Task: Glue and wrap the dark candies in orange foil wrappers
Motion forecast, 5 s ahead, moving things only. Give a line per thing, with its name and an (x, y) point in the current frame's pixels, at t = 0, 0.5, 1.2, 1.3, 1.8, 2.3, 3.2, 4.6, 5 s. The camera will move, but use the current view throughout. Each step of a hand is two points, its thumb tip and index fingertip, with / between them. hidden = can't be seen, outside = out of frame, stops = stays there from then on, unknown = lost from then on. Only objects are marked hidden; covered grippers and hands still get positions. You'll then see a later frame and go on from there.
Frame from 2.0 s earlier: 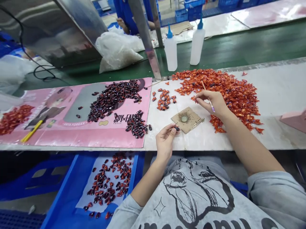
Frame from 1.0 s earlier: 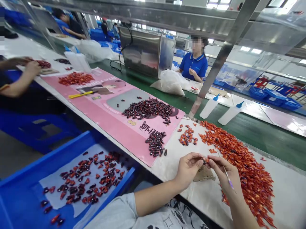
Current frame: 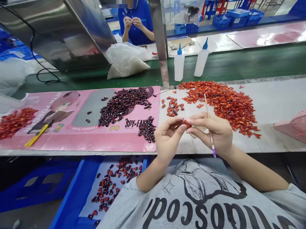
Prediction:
wooden glue stick with purple end: (209, 125) (210, 107) (209, 98) (209, 98) (209, 104) (205, 114) (207, 112) (212, 110) (211, 115)
dark candy: (185, 123) (191, 109) (191, 103) (191, 104) (196, 106) (194, 112) (191, 116) (196, 115) (195, 116)
orange foil wrapper: (188, 124) (193, 109) (192, 103) (193, 104) (198, 105) (192, 111) (190, 115) (199, 115) (198, 115)
left hand: (187, 125)/(183, 118) (193, 108)/(193, 107) (189, 102)/(187, 111) (191, 102)/(188, 110) (198, 106)/(193, 112) (191, 106)/(190, 117) (192, 111)/(190, 120) (193, 112)/(194, 124) (193, 111)/(194, 124)
right hand: (185, 131)/(186, 124) (192, 113)/(190, 111) (192, 105)/(189, 99) (192, 106)/(189, 99) (200, 102)/(196, 113) (195, 115)/(194, 120) (187, 116)/(188, 113) (198, 114)/(195, 114) (195, 120)/(194, 115)

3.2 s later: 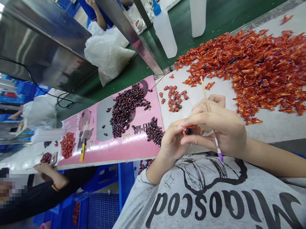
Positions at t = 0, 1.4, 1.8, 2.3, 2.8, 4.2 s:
wooden glue stick with purple end: (212, 121) (221, 120) (221, 125) (231, 128) (249, 131) (224, 116)
dark candy: (188, 131) (195, 129) (194, 129) (206, 135) (162, 105) hidden
orange foil wrapper: (186, 130) (199, 129) (199, 127) (209, 134) (163, 102) hidden
left hand: (188, 122)/(189, 132) (189, 127)/(196, 139) (187, 126)/(197, 138) (204, 130)/(205, 140) (161, 106)/(164, 109) (169, 130)/(170, 122)
right hand: (179, 137)/(182, 127) (195, 133)/(193, 129) (195, 137)/(193, 127) (205, 138)/(204, 132) (226, 123)/(220, 122) (210, 116)/(213, 122)

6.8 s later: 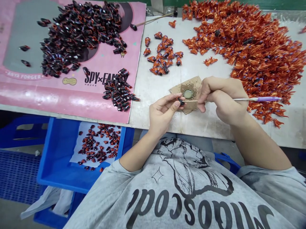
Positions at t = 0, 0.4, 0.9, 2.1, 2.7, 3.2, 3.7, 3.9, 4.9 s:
wooden glue stick with purple end: (233, 100) (232, 97) (231, 98) (236, 55) (232, 81) (220, 93) (223, 92) (218, 94) (224, 101)
dark candy: (181, 102) (182, 103) (183, 102) (186, 107) (187, 93) (189, 96) (187, 95) (185, 94) (188, 103)
orange foil wrapper: (213, 60) (213, 60) (213, 60) (213, 60) (197, 88) (192, 88) (192, 90) (191, 92) (196, 103)
left hand: (182, 102)/(181, 95) (183, 103)/(181, 95) (184, 103)/(182, 95) (188, 107)/(184, 100) (192, 93)/(188, 85) (192, 98)/(186, 88) (191, 98)/(187, 90) (190, 96)/(187, 90) (191, 99)/(192, 101)
right hand: (200, 94)/(205, 104) (203, 96)/(206, 103) (202, 96)/(205, 103) (215, 67)/(213, 64) (199, 87)/(195, 83) (188, 94)/(187, 89) (189, 96)/(190, 91) (187, 96)/(186, 93) (186, 105)/(196, 110)

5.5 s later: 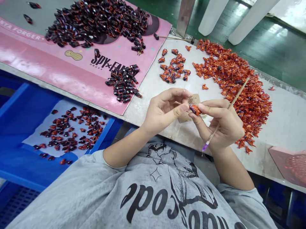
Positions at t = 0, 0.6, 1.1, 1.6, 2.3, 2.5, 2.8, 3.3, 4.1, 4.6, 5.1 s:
wooden glue stick with purple end: (225, 115) (224, 119) (214, 122) (217, 117) (221, 113) (217, 112) (208, 115) (212, 113) (225, 118) (221, 122) (221, 124)
dark candy: (192, 109) (195, 111) (196, 114) (187, 97) hidden hidden hidden hidden hidden hidden hidden
orange foil wrapper: (197, 110) (189, 111) (200, 112) (191, 96) hidden hidden hidden hidden hidden hidden hidden
dark candy: hidden hidden hidden hidden hidden hidden (144, 95) (178, 111) (182, 105) (182, 106) (182, 107)
left hand: (191, 106)/(189, 102) (190, 105)/(188, 113) (199, 117)/(193, 121) (186, 90)/(181, 96) (139, 79)/(144, 77) (138, 94)/(146, 97) (143, 95)/(148, 97) (181, 115)/(180, 106) (184, 104)/(181, 101) (183, 106)/(181, 102) (185, 107)/(183, 104)
right hand: (189, 112)/(194, 110) (187, 119)/(199, 101) (196, 112)/(196, 125) (208, 103)/(193, 104) (206, 102)/(204, 106) (201, 105)/(198, 109) (198, 109)/(195, 113) (198, 109)/(195, 112) (203, 110)/(203, 112) (198, 111)/(196, 116) (198, 113)/(197, 119)

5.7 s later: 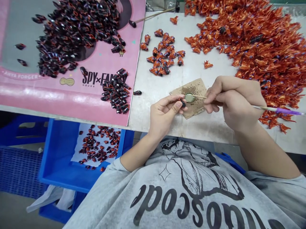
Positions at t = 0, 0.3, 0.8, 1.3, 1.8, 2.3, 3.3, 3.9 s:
wooden glue stick with purple end: (248, 106) (240, 110) (273, 90) (233, 55) (237, 79) (258, 93) (258, 103) (233, 108)
dark candy: (183, 104) (183, 105) (184, 104) (185, 107) (176, 100) (195, 107) (207, 110) (195, 109)
orange foil wrapper: (208, 65) (208, 65) (208, 65) (208, 65) (201, 88) (209, 94) (212, 104) (201, 108)
left hand: (185, 102)/(183, 97) (186, 103)/(184, 98) (187, 103)/(185, 98) (187, 104)/(185, 99) (179, 103)/(178, 93) (197, 105)/(196, 97) (211, 117)/(211, 109) (201, 114)/(193, 100)
right hand: (210, 100)/(210, 105) (205, 104)/(204, 110) (247, 76)/(245, 82) (211, 67)/(211, 60) (200, 93)/(201, 93) (202, 99)/(213, 87) (204, 119)/(210, 104) (192, 115)/(192, 111)

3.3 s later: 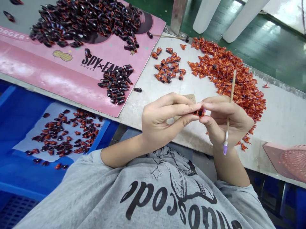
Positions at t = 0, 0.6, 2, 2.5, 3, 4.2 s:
wooden glue stick with purple end: (229, 113) (215, 116) (218, 114) (210, 122) (210, 117) (226, 117)
dark candy: (200, 113) (189, 113) (189, 112) (192, 115) (191, 106) (178, 84)
orange foil wrapper: (203, 111) (194, 113) (192, 114) (197, 114) (187, 105) (179, 81)
left hand: (202, 118)/(203, 112) (195, 115)/(189, 106) (196, 108)/(184, 119) (197, 118)/(192, 120) (195, 99)/(188, 111) (138, 90)/(147, 88)
right hand: (196, 119)/(203, 108) (187, 117)/(188, 112) (187, 115)/(187, 109) (186, 116)/(195, 125) (194, 110)/(190, 117) (211, 100)/(208, 101)

